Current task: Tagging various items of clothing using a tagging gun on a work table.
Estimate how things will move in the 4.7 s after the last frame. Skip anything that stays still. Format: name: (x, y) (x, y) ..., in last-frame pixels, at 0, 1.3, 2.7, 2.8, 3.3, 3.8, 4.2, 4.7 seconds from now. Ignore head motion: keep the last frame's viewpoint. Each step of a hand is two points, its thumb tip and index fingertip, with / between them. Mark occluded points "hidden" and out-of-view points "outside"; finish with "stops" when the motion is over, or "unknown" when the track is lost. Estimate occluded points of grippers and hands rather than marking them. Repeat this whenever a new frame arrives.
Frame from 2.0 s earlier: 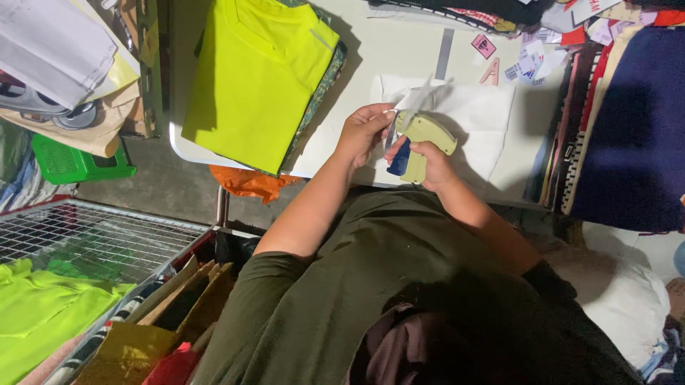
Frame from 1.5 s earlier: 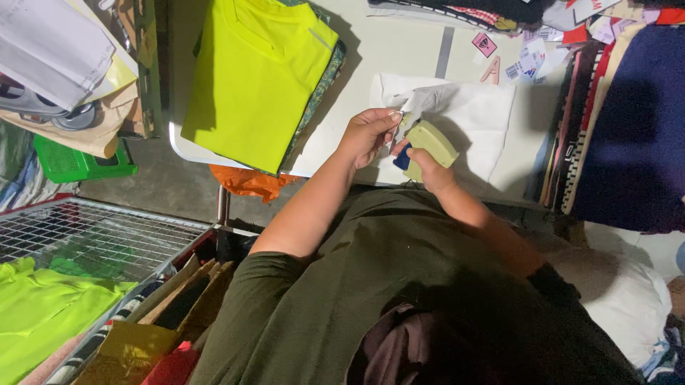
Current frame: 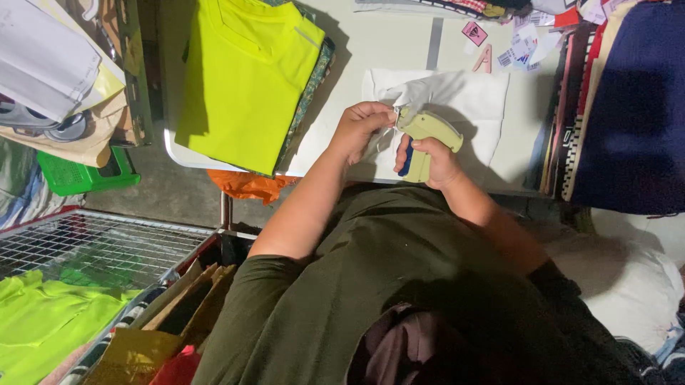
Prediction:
beige tagging gun with blue trigger: (427, 136) (453, 147) (521, 103) stops
folded white shirt: (449, 115) (424, 129) (422, 121) (420, 124) (495, 146) (641, 151) (631, 138) (608, 142)
white barcode price tag: (390, 125) (366, 102) (376, 93) (378, 87) (484, 68) (624, 58) outside outside
left hand: (390, 115)/(391, 113) (361, 86)/(362, 83) (392, 105)/(386, 106) (391, 100)/(388, 101) (479, 90)/(481, 82) outside outside (650, 223)/outside
right hand: (419, 141)/(405, 146) (440, 144)/(430, 145) (471, 131)/(464, 124) (472, 134)/(456, 124) (559, 194)/(554, 152) (654, 211)/outside (669, 214)/(675, 208) (642, 233)/(669, 234)

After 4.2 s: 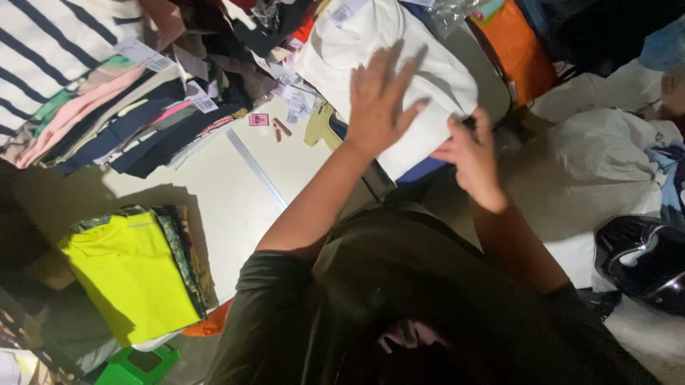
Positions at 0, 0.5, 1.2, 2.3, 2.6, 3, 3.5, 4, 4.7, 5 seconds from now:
neon yellow T-shirt: (130, 276) (130, 276) (130, 276) (130, 276) (130, 276) (130, 276) (163, 301) (148, 328) (155, 322) (174, 308)
white barcode price tag: (345, 12) (369, 23) hidden hidden hidden hidden hidden hidden hidden hidden
left hand: (421, 103)/(403, 56) (436, 147)/(439, 105) (410, 61)/(393, 31) (318, 204)/(308, 191) (269, 238)/(254, 232) (199, 324)/(178, 341) (204, 336)/(201, 345) (207, 331)/(210, 330) (236, 297)/(236, 289) (236, 287)/(248, 275)
right hand: (451, 122)/(463, 104) (470, 136)/(492, 114) (398, 163)/(409, 125) (350, 182)/(342, 165) (317, 223)/(308, 210) (289, 259)/(280, 248) (263, 309)/(258, 294) (234, 328)/(244, 324) (219, 292)/(211, 274) (236, 257)/(218, 235)

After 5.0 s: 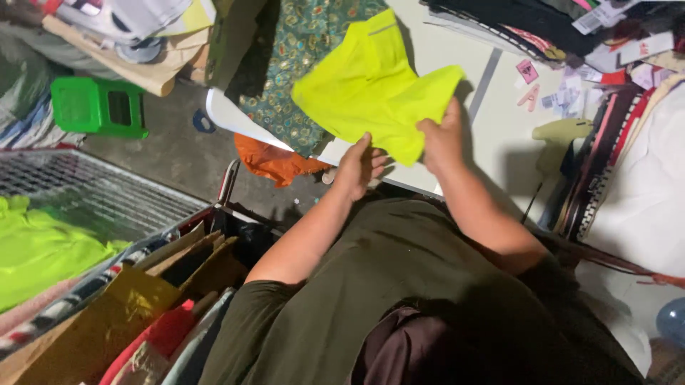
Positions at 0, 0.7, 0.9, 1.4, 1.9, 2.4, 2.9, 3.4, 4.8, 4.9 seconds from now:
beige tagging gun with blue trigger: (561, 140) (561, 140) (561, 140) (561, 140) (561, 140) (561, 140) (561, 140) (537, 111) (489, 152) (489, 151)
neon yellow T-shirt: (375, 94) (474, 116) (491, 118) (512, 95) stops
white barcode price tag: hidden hidden hidden hidden (528, 85) (518, 85) (466, 133) (466, 130) (448, 124) (447, 125)
left hand: (368, 137)/(376, 141) (389, 151)/(392, 139) (395, 156)/(399, 147) (404, 154)/(401, 136) (403, 155)/(402, 143) (404, 156)/(403, 144) (464, 142)/(460, 119) (459, 132)/(458, 130) (446, 118)/(443, 115) (445, 119)/(443, 115)
right hand: (417, 123)/(432, 91) (502, 151)/(521, 131) (512, 158)/(527, 141) (544, 99)/(544, 92) (523, 92)/(543, 71) (526, 87)/(528, 79) (482, 129)/(476, 121) (507, 140)/(551, 108) (477, 158)/(465, 144) (475, 158)/(464, 143)

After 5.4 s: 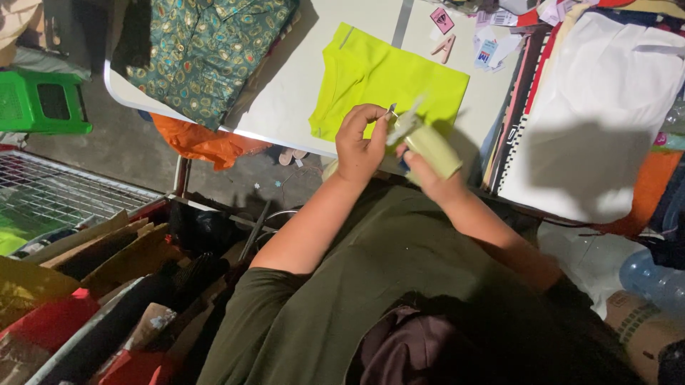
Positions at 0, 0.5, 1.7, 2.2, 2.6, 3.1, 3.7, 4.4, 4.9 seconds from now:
beige tagging gun with blue trigger: (429, 149) (428, 136) (433, 126) (435, 122) (435, 116) (418, 89) (418, 90) (419, 95) (419, 97)
white barcode price tag: (390, 113) (392, 118) (404, 118) (406, 117) (405, 112) (392, 80) (392, 82) (394, 88) (394, 90)
left hand: (382, 118)/(381, 114) (362, 103)/(362, 91) (337, 33)/(342, 46) (347, 36)/(344, 43) (347, 52)/(345, 58) (364, 62)/(357, 71) (363, 55)/(355, 63) (360, 53)/(352, 60) (357, 58)/(349, 71)
right hand: (411, 156)/(404, 143) (418, 139)/(404, 137) (423, 139)/(415, 136) (423, 140)/(418, 134) (422, 136)/(417, 129) (407, 104)/(404, 96) (408, 105)/(404, 98) (408, 111)/(406, 104) (409, 112)/(405, 107)

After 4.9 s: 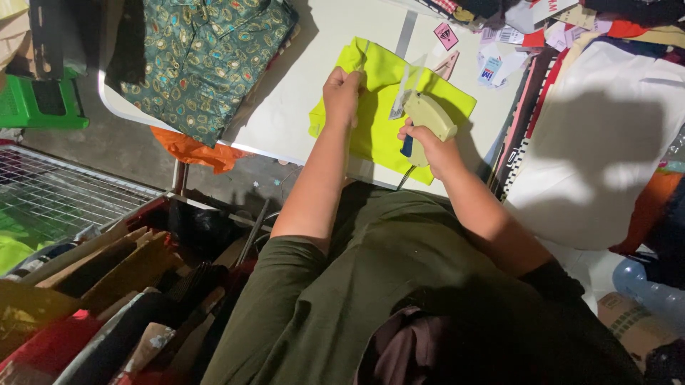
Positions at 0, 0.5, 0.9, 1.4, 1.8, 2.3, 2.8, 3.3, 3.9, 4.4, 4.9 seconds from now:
beige tagging gun with blue trigger: (428, 120) (420, 108) (423, 108) (425, 109) (427, 113) (427, 118) (427, 117) (417, 110) (483, 114) (474, 112) (470, 127)
neon yellow T-shirt: (390, 112) (392, 117) (392, 116) (394, 114) (396, 116) (397, 116) (397, 117) (396, 110) (400, 106) (400, 106) (405, 112)
white barcode price tag: (397, 105) (382, 94) (384, 100) (391, 101) (391, 108) (391, 115) (395, 122) (390, 107) (376, 55) (376, 55) (379, 63)
left hand: (360, 70)/(352, 83) (368, 75)/(365, 80) (376, 82)/(374, 88) (374, 88)/(377, 87) (379, 92)/(376, 93) (386, 98)/(385, 101) (387, 99)/(386, 102) (380, 85)/(382, 87) (334, 48)/(334, 52) (359, 105)/(333, 87) (364, 110)/(352, 93)
right hand: (411, 128)/(408, 122) (406, 113)/(397, 110) (409, 112)/(398, 108) (411, 111)/(399, 110) (414, 118)/(399, 119) (413, 124)/(403, 120) (417, 123)/(406, 130) (405, 118)/(399, 112) (462, 129)/(487, 115) (462, 131)/(499, 108) (441, 147)/(470, 141)

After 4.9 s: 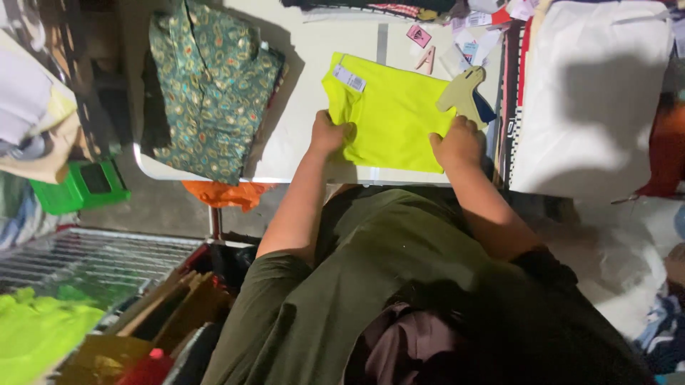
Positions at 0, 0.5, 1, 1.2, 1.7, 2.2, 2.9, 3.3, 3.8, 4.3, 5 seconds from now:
neon yellow T-shirt: (390, 113) (379, 121) (483, 150) (563, 154) (605, 137) (582, 132) stops
green patterned shirt: (212, 94) (212, 94) (212, 94) (212, 94) (212, 94) (212, 94) (212, 94) (212, 94) (212, 94) (225, 134) (228, 139)
left hand: (349, 124)/(334, 113) (354, 116)/(351, 94) (470, 126)/(495, 90) (564, 114)/(618, 71) (674, 155)/outside (664, 190)/outside (475, 213)/(487, 181) (369, 172)/(365, 157) (204, 203)/(176, 212) (186, 200)/(186, 204) (253, 206)/(261, 201)
right hand: (433, 137)/(461, 123) (429, 145)/(440, 122) (541, 219)/(563, 188) (605, 244)/(646, 219) (623, 214)/(656, 197) (635, 228)/outside (553, 202)/(562, 186) (469, 198)/(469, 186) (363, 219)/(358, 202) (305, 236)/(300, 218) (237, 190)/(232, 191)

